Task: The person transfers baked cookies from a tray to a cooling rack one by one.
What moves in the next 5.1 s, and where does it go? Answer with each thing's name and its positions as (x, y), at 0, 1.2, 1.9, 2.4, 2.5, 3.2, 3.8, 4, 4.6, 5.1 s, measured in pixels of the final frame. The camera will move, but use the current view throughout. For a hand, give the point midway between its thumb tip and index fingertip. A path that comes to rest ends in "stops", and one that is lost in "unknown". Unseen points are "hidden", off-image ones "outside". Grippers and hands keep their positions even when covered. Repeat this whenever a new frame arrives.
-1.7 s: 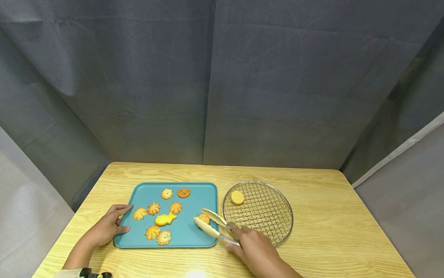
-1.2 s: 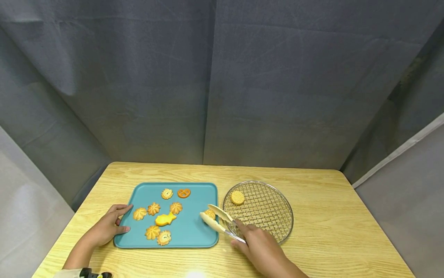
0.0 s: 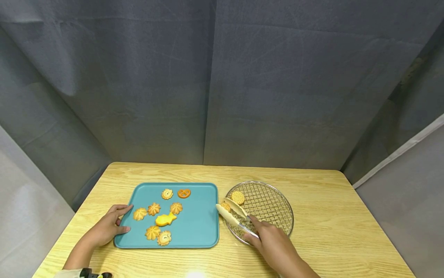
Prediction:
cream-tipped metal tongs: (239, 217) (247, 220) (249, 221) (250, 219) (250, 219) (247, 221) (240, 221) (237, 221) (230, 222) (224, 225)
round swirl cookie: (225, 207) (232, 211) stops
right hand: (251, 223) (259, 226) (262, 225) (262, 224) (262, 224) (259, 223) (251, 223) (249, 223) (242, 224) (235, 227)

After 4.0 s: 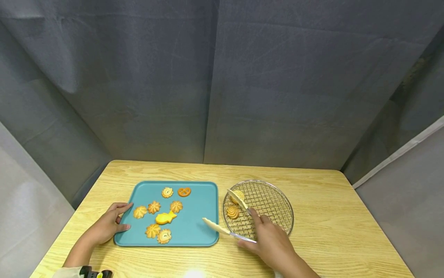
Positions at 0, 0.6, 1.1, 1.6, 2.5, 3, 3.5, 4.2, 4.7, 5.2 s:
cream-tipped metal tongs: (237, 220) (230, 221) (224, 224) (217, 227) (205, 232) (200, 234) (195, 236) stops
chocolate-speckled ring cookie: (164, 236) (164, 236) (164, 236) (164, 236) (164, 236) (164, 236) (164, 236) (164, 236) (166, 233) (169, 228)
right hand: (249, 222) (242, 223) (235, 226) (229, 229) (218, 233) (213, 234) (208, 236) (207, 234) stops

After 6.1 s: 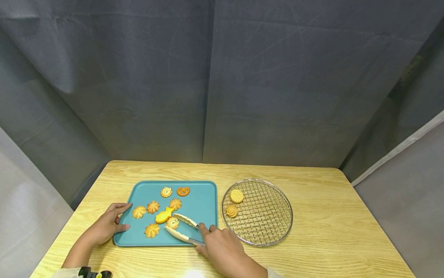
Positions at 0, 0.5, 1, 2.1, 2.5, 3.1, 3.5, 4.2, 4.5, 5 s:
cream-tipped metal tongs: (191, 232) (197, 229) (203, 226) (221, 216) (229, 213) (243, 208) (251, 205) (261, 204) (265, 204) (266, 206)
chocolate-speckled ring cookie: (173, 223) (177, 220) (183, 216) (203, 204) (210, 200) (226, 192) (233, 190) (245, 189) (249, 189) (250, 192)
right hand: (205, 233) (210, 231) (215, 229) (232, 220) (239, 216) (252, 210) (260, 209) (271, 207) (274, 207) (275, 210)

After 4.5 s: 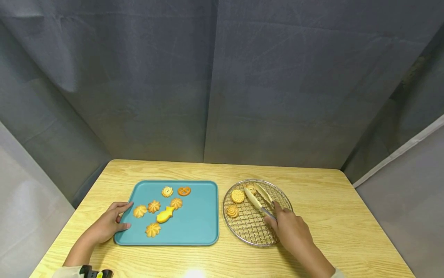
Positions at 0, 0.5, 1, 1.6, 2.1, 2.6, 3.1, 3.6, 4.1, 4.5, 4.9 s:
cream-tipped metal tongs: (266, 205) (267, 206) (267, 206) (260, 204) (251, 205) (241, 209) (229, 213) (221, 217) (212, 220) (206, 221) (202, 223)
right hand: (275, 208) (276, 210) (276, 209) (269, 207) (261, 208) (251, 212) (240, 215) (232, 219) (224, 221) (218, 223) (215, 223)

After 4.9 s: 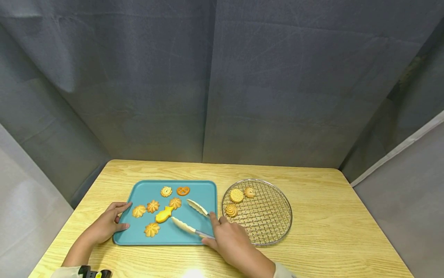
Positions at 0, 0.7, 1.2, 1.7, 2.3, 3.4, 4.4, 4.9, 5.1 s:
cream-tipped metal tongs: (201, 222) (194, 221) (188, 219) (182, 217) (180, 217) (180, 219) (186, 218) (191, 218) (193, 217)
yellow fish-shaped cookie: (164, 215) (164, 215) (164, 215) (164, 215) (164, 215) (165, 214) (171, 213) (175, 212) (178, 211)
right hand: (213, 223) (207, 221) (200, 219) (195, 217) (192, 217) (193, 220) (199, 219) (204, 220) (206, 219)

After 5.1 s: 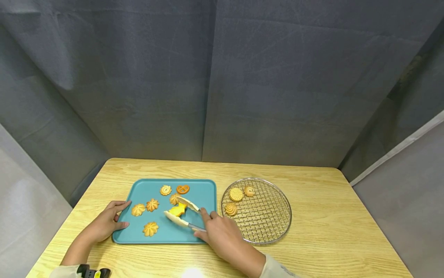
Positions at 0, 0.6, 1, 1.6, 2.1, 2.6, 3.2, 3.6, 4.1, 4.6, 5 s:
cream-tipped metal tongs: (193, 216) (201, 215) (208, 216) (220, 214) (232, 212) (247, 209) (260, 211) (265, 213) (266, 214) (265, 210) (259, 210)
yellow fish-shaped cookie: (178, 210) (185, 209) (192, 208) (204, 206) (216, 202) (231, 200) (245, 201) (251, 202) stops
right hand: (205, 218) (213, 217) (220, 218) (231, 217) (242, 215) (256, 213) (269, 215) (273, 216) (274, 217) (275, 214) (268, 213)

